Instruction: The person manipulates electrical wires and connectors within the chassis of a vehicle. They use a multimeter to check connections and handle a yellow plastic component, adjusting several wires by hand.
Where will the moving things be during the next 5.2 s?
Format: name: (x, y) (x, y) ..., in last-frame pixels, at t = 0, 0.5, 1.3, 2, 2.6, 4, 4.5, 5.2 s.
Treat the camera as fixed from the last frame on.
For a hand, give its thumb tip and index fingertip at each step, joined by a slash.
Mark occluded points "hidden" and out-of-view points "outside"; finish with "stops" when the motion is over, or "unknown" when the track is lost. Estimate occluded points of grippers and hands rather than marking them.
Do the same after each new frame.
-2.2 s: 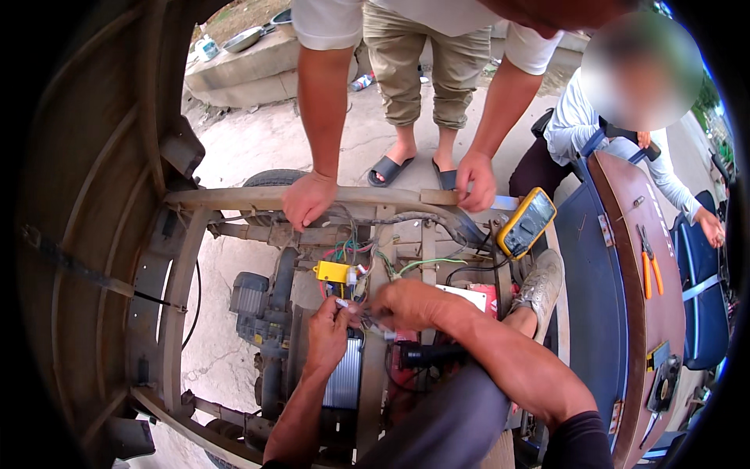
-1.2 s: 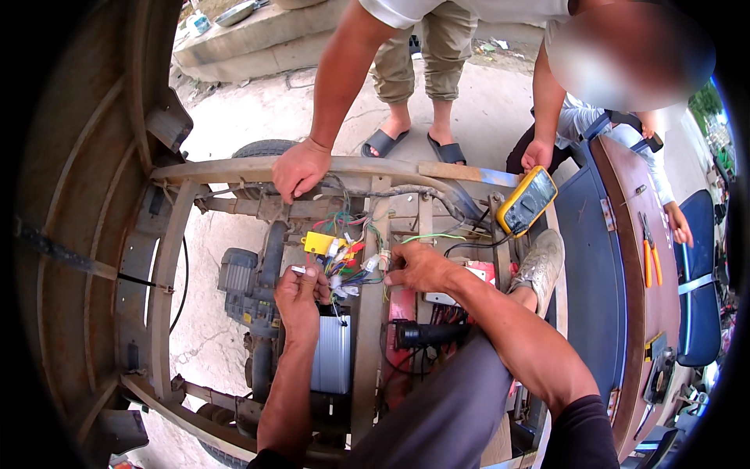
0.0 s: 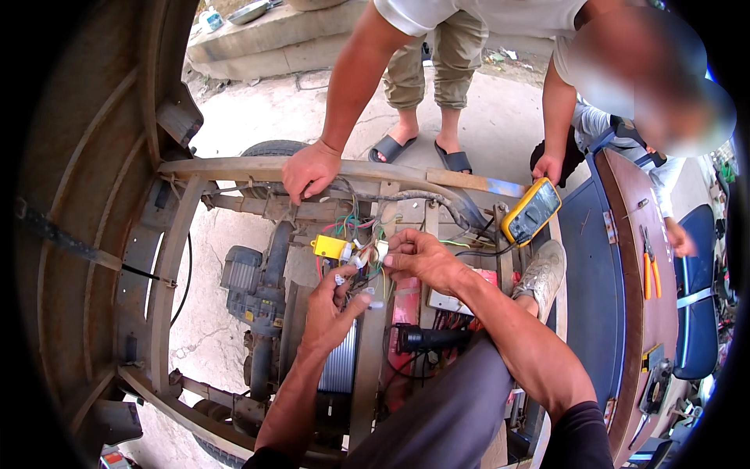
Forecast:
left hand: (366, 292)/(358, 281) (366, 289)/(357, 277) (365, 282)/(361, 279) (366, 283)/(362, 279) (374, 296)/(371, 290) (366, 284)/(363, 279) (365, 284)/(360, 277) (375, 288)/(367, 273)
right hand: (386, 260)/(389, 252) (388, 255)/(391, 240) (400, 271)/(395, 254) (399, 257)/(395, 255) (403, 283)/(405, 272) (389, 259)/(390, 264) (386, 269)/(389, 267) (388, 286)/(387, 282)

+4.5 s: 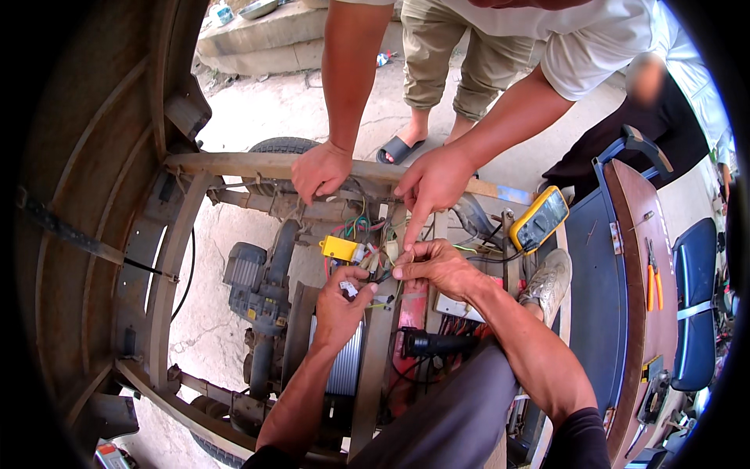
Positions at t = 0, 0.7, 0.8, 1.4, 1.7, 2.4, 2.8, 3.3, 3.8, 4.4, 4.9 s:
bundle of colored wires with white plugs: (367, 274) (371, 274) (373, 274) (386, 271) (385, 272) (380, 276) stops
left hand: (373, 287)/(368, 279) (383, 291)/(375, 276) (382, 291)/(374, 276) (402, 273)/(387, 255) (396, 272)/(387, 261) (385, 268)/(382, 256) (377, 268)/(375, 256) (392, 272)/(382, 261) (392, 275)/(388, 260) (393, 278)/(388, 266) (387, 268)/(385, 263)
right hand: (395, 272)/(398, 271) (396, 289)/(395, 285) (403, 293)/(400, 286) (422, 304)/(398, 303) (420, 294)/(403, 296) (405, 261)/(410, 250) (403, 262)/(411, 252) (406, 252)/(411, 251) (407, 251)/(411, 242) (405, 255)/(405, 246) (403, 270)/(404, 268)

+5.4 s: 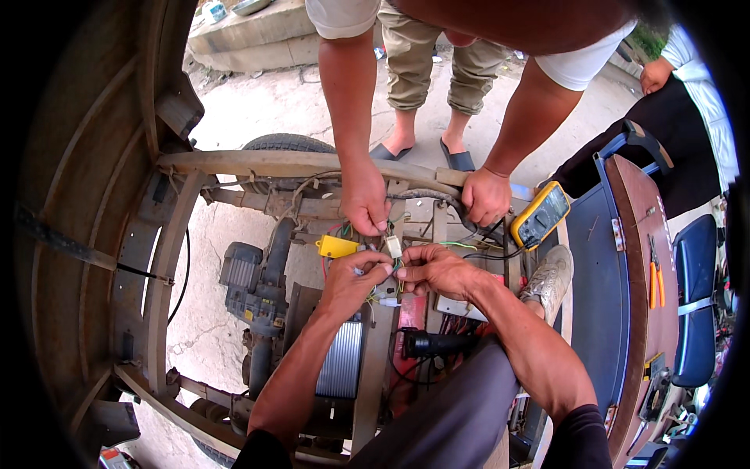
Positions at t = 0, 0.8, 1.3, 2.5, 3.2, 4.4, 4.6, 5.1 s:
cream connector with green wires: (394, 246) (399, 247) (398, 245) (388, 246) (379, 249) (394, 251) (406, 250) (414, 257)
left hand: (387, 266)/(388, 262) (390, 271)/(389, 263) (384, 275)/(391, 264) (387, 264)/(382, 264) (375, 262)/(374, 269) (391, 272)/(389, 275) (384, 262)/(382, 270) (360, 252)/(352, 239)
right hand: (396, 274)/(399, 276) (401, 265)/(400, 269) (400, 264)/(400, 266) (401, 268)/(406, 265) (395, 273)/(401, 267) (400, 260)/(398, 257) (408, 256)/(409, 259) (417, 261)/(421, 268)

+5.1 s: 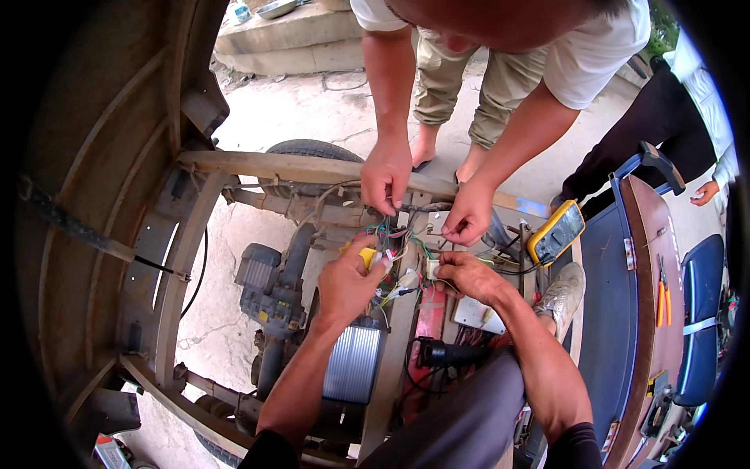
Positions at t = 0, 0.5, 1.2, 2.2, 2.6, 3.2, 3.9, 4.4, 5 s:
left hand: (381, 261)/(374, 247) (376, 268)/(369, 247) (386, 272)/(381, 271) (374, 261)/(364, 267) (374, 261)/(365, 267) unknown
right hand: (436, 272)/(439, 279) (425, 266)/(423, 254) (425, 257)/(428, 239) (441, 237)/(435, 228) (448, 233)/(440, 222) (445, 244)/(439, 227) (449, 234)/(445, 225) (457, 229)/(454, 220) (452, 234)/(448, 227)

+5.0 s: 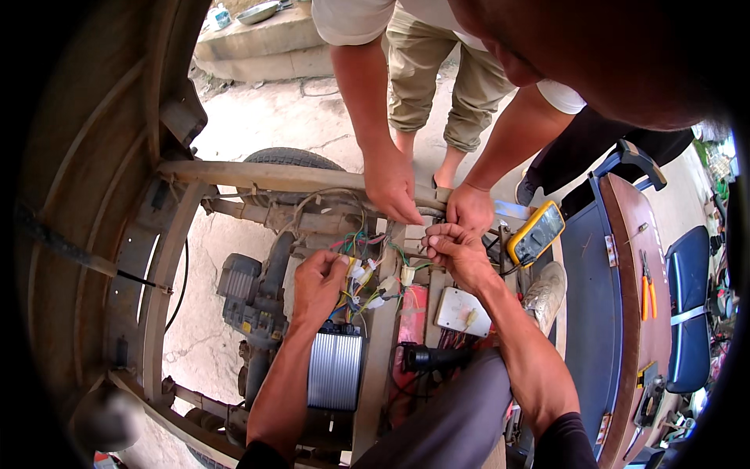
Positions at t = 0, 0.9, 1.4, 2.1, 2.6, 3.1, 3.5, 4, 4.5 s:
bundle of colored wires with white plugs: (364, 281) (365, 285) (367, 285) (366, 284) (368, 283) (368, 284) (369, 285) (381, 293) (376, 293)
cream connector with green wires: (407, 274) (407, 276) (407, 276) (411, 267) (413, 272) (409, 275) (410, 274) (391, 268) (392, 287)
left hand: (344, 258)/(345, 266) (349, 262)/(347, 267) (350, 264)/(348, 271) (351, 265)/(349, 271) (350, 265)/(348, 270) (351, 266)/(349, 270) (351, 266)/(349, 270) (388, 303)/(388, 288) (349, 282)/(347, 251)
right hand: (431, 239)/(427, 233) (412, 271)/(410, 260) (410, 280)/(410, 270) (415, 269)/(409, 256) (416, 274)/(411, 262) (413, 278)/(409, 267) (413, 277)/(410, 266) (403, 272)/(393, 254) (404, 292)/(388, 276)

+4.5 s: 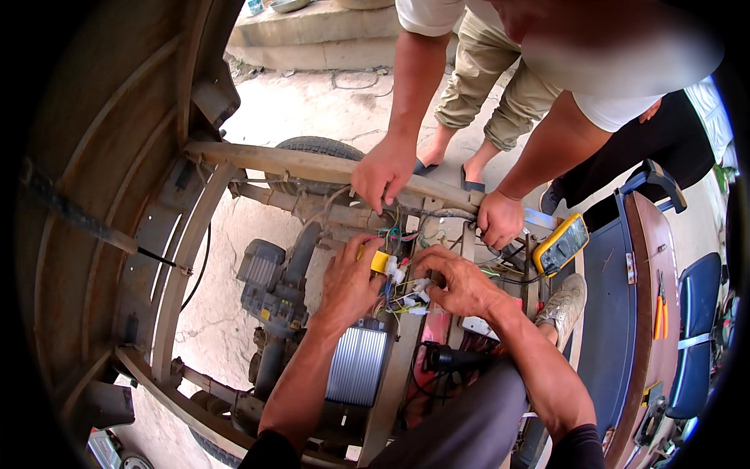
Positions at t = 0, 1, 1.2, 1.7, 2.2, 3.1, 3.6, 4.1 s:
yellow plastic module: (376, 260) (387, 263) (380, 262) (376, 262) (374, 262) (373, 261) (357, 252) (357, 252)
bundle of colored wires with white plugs: (404, 290) (401, 293) (395, 294) (391, 295) (389, 291) (394, 289) (409, 281) (403, 280)
cream connector with green wires: (421, 285) (415, 285) (414, 286) (418, 288) (414, 281) (433, 280) (433, 280) (438, 274)
left hand: (377, 277)/(379, 245) (379, 272)/(371, 261) (369, 265)/(359, 256) (364, 263)/(353, 254) (362, 264)/(352, 255) (363, 263)/(354, 246) (412, 281)/(410, 264) (395, 267)/(397, 253)
right hand: (432, 291)/(418, 274) (428, 302)/(427, 284) (425, 303)/(426, 281) (426, 303)/(418, 286) (428, 297)/(418, 284) (443, 267)/(443, 251) (435, 278)/(438, 262) (443, 270)/(438, 251)

